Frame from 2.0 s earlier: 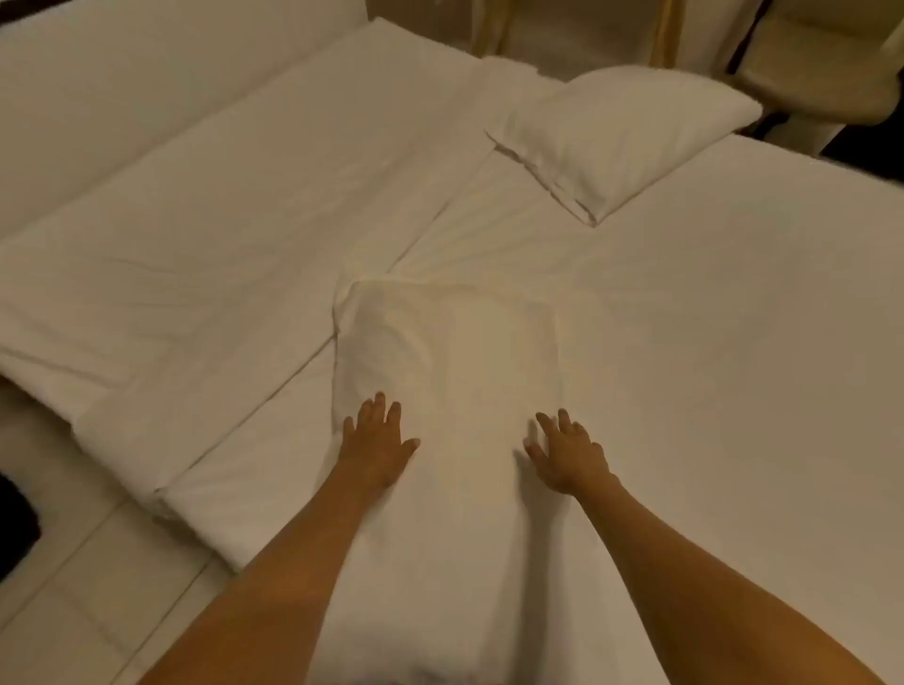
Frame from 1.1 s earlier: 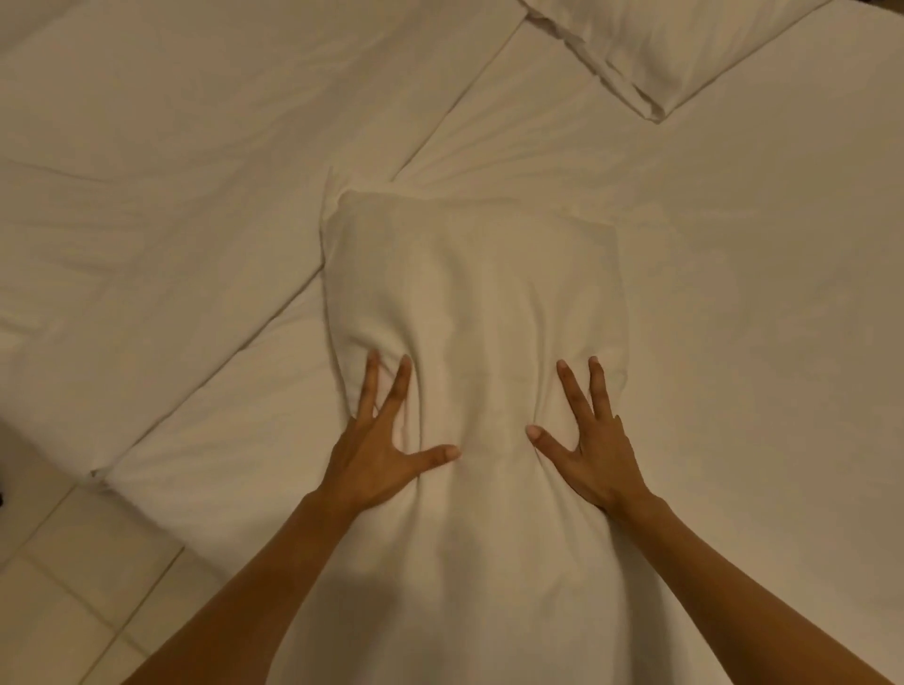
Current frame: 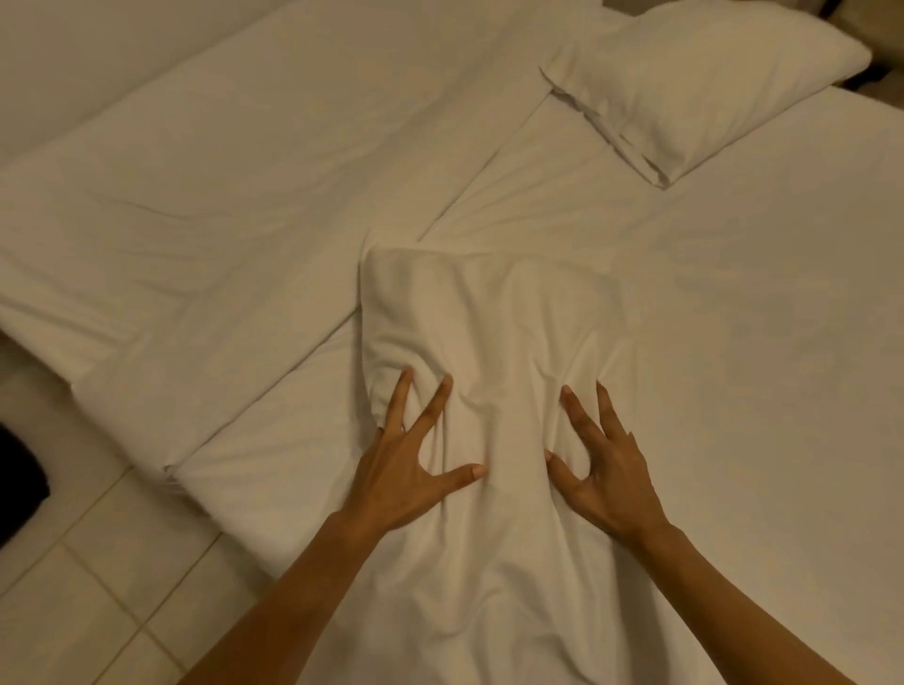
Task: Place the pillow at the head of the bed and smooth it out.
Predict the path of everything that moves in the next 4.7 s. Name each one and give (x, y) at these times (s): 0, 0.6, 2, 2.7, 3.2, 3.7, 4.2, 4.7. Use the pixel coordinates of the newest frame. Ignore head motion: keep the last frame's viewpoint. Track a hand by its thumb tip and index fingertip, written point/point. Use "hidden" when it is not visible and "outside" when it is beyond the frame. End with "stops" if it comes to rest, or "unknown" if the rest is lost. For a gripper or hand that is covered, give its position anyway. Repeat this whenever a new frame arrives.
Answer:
white pillow: (494, 466) (335, 514) outside (31, 110) (115, 155) (123, 159) (112, 153) (116, 164)
left hand: (485, 472)/(444, 373) (146, 482)/outside outside outside (53, 103)/(63, 68) (65, 106)/(68, 67) (48, 84)/(55, 48) (52, 93)/(51, 57)
right hand: (544, 453)/(569, 384) (440, 376)/(490, 210) outside outside (85, 129)/(156, 114) (83, 132)/(153, 116) (45, 110)/(131, 111) (75, 130)/(144, 126)

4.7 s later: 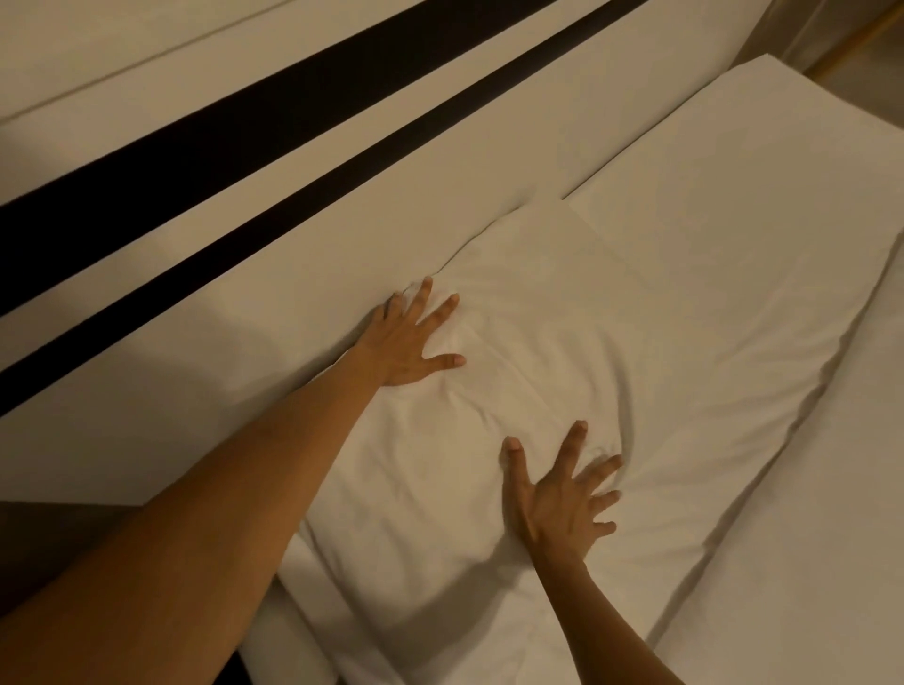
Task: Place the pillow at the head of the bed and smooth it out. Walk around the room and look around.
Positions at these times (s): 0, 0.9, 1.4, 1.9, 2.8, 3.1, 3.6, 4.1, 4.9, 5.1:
left hand: (462, 356)/(453, 292) (523, 266)/(523, 236) (550, 302)/(557, 266) (456, 298)/(452, 273) (357, 390)/(354, 349) (362, 493)/(371, 429) (278, 475)/(277, 419) (255, 548)/(255, 434) unknown
right hand: (514, 443)/(584, 425) (630, 316)/(652, 301) (582, 332)/(601, 308) (648, 422)/(680, 409) (557, 535)/(595, 513) (417, 552)/(457, 515) (481, 629)/(515, 603) outside/(617, 649) unknown

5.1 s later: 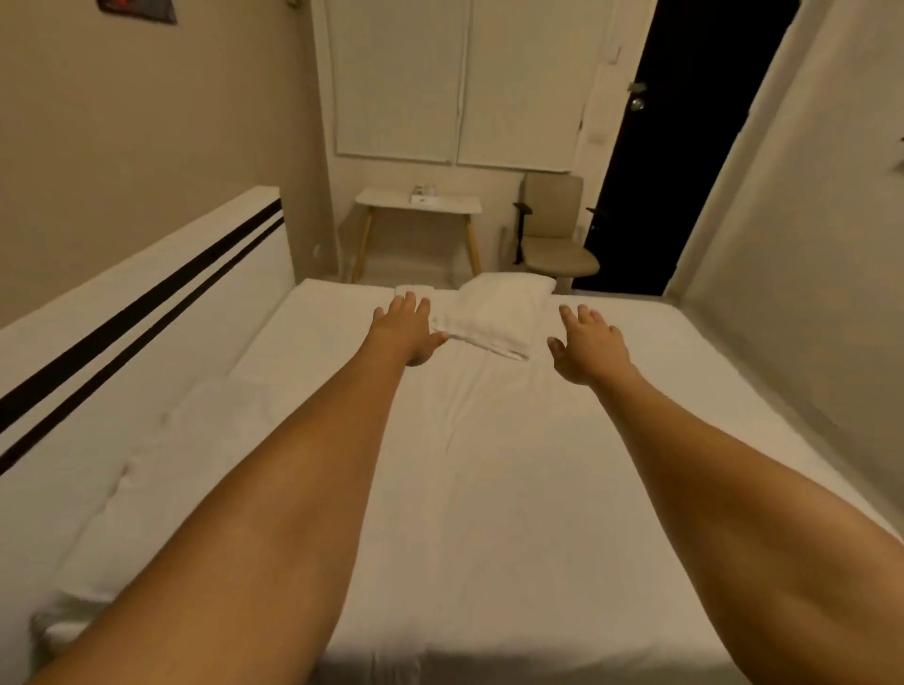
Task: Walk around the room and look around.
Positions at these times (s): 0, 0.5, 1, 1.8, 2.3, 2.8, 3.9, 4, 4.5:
left hand: (446, 332)/(423, 294) (736, 309)/(718, 261) outside outside outside outside outside outside outside
right hand: (551, 336)/(566, 303) (867, 345)/outside outside outside outside outside outside outside outside

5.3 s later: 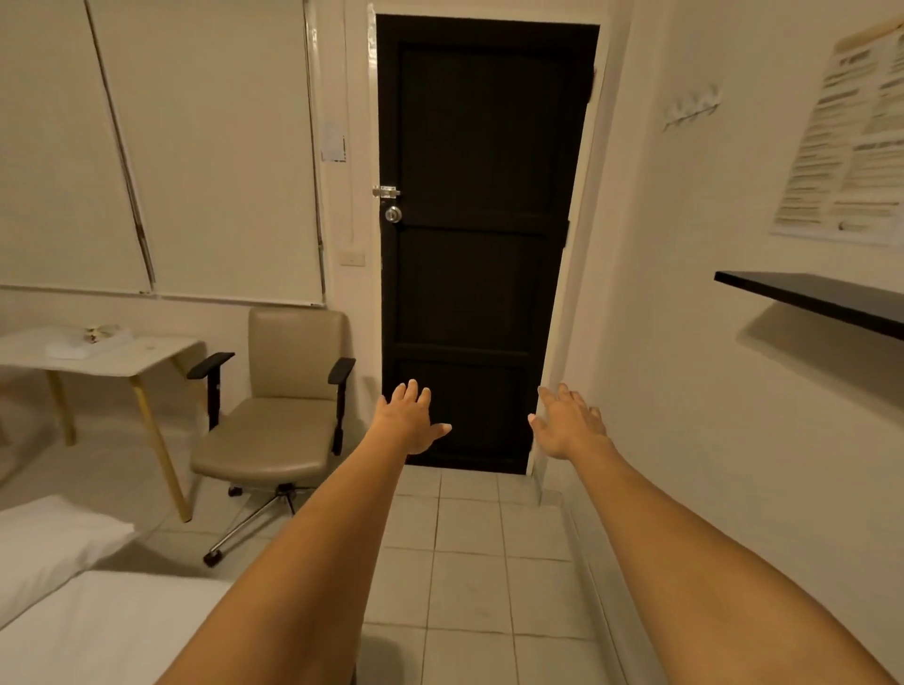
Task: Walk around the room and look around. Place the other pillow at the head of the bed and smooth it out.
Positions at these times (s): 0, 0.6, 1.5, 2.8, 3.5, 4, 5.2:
white pillow: (49, 551) (49, 551) (49, 551) (49, 551) (49, 551) (49, 551) outside
left hand: (448, 423)/(427, 382) (418, 333)/(401, 308) (341, 302)/(320, 290) (112, 350)/(67, 351) outside outside outside
right hand: (531, 414)/(542, 383) (487, 331)/(493, 310) (398, 295)/(398, 280) (147, 310)/(131, 300) outside outside outside

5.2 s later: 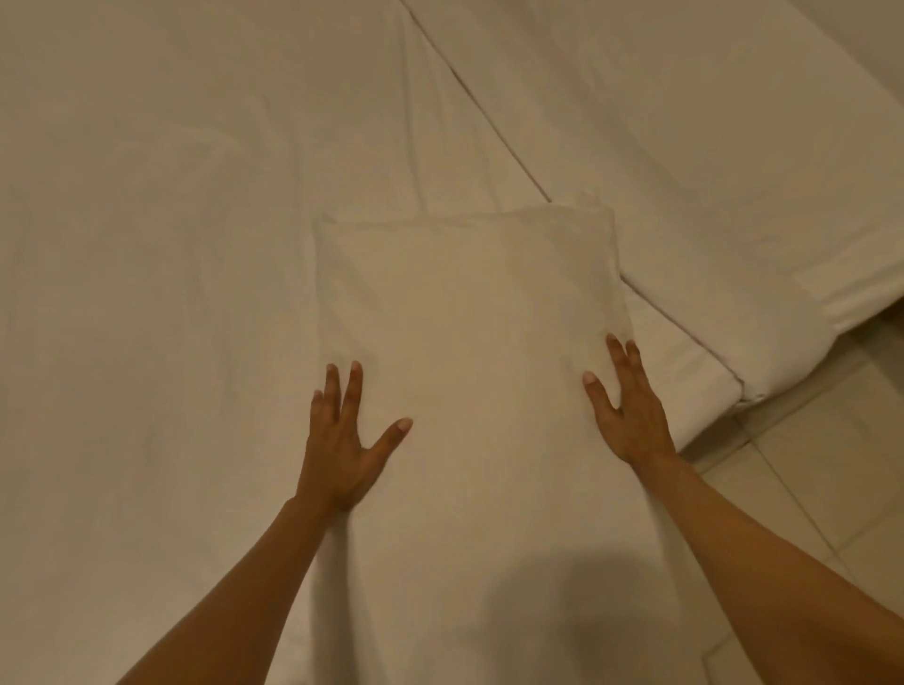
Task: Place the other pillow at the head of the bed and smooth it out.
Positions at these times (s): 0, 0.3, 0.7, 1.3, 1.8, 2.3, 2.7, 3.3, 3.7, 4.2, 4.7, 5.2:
white pillow: (487, 452) (494, 444) (489, 449) (485, 451) (486, 458) (567, 368) outside outside outside outside (854, 47) (787, 76)
left hand: (407, 418)/(354, 360) (431, 431)/(374, 355) (435, 451)/(384, 367) (458, 447)/(393, 351) (463, 450)/(393, 344) (520, 329)/(432, 82) unknown
right hand: (588, 375)/(612, 334) (576, 382)/(598, 332) (548, 407)/(577, 343) (534, 419)/(571, 346) (527, 422)/(576, 340) (697, 318)/(791, 158) unknown

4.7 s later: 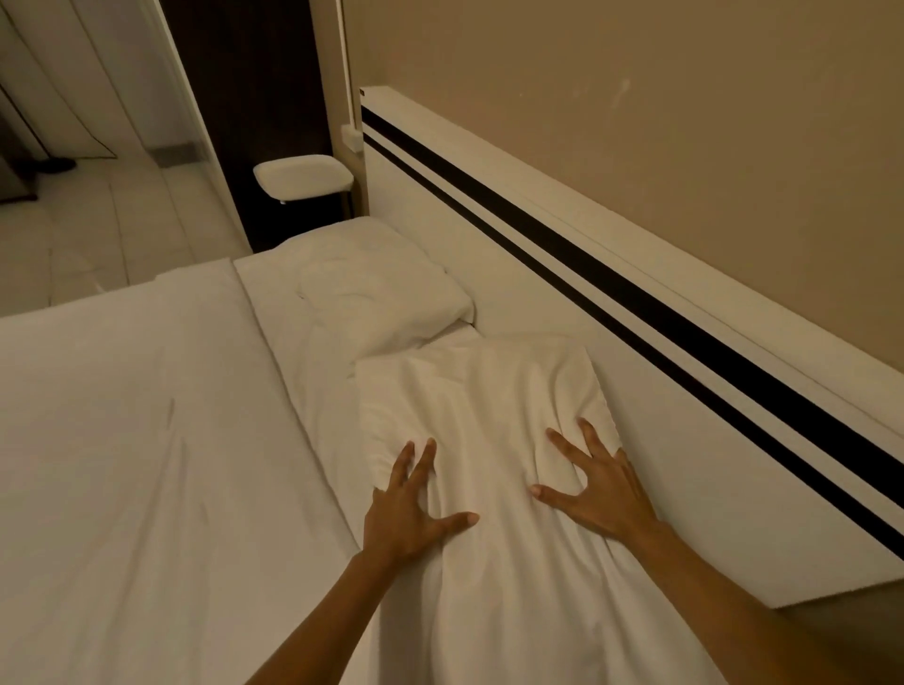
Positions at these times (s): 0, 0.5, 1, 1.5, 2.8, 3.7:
white pillow: (508, 516) (520, 468) (511, 470) (508, 475) (503, 459) (503, 459)
left hand: (479, 514)/(427, 435) (493, 457)/(441, 422) (493, 468)/(449, 436) (472, 465)/(439, 438) (418, 408)/(390, 401) (539, 497)/(509, 471)
right hand: (534, 489)/(551, 426) (515, 421)/(515, 380) (515, 420)/(520, 383) (527, 407)/(536, 384) (521, 362)/(525, 346) (566, 457)/(562, 433)

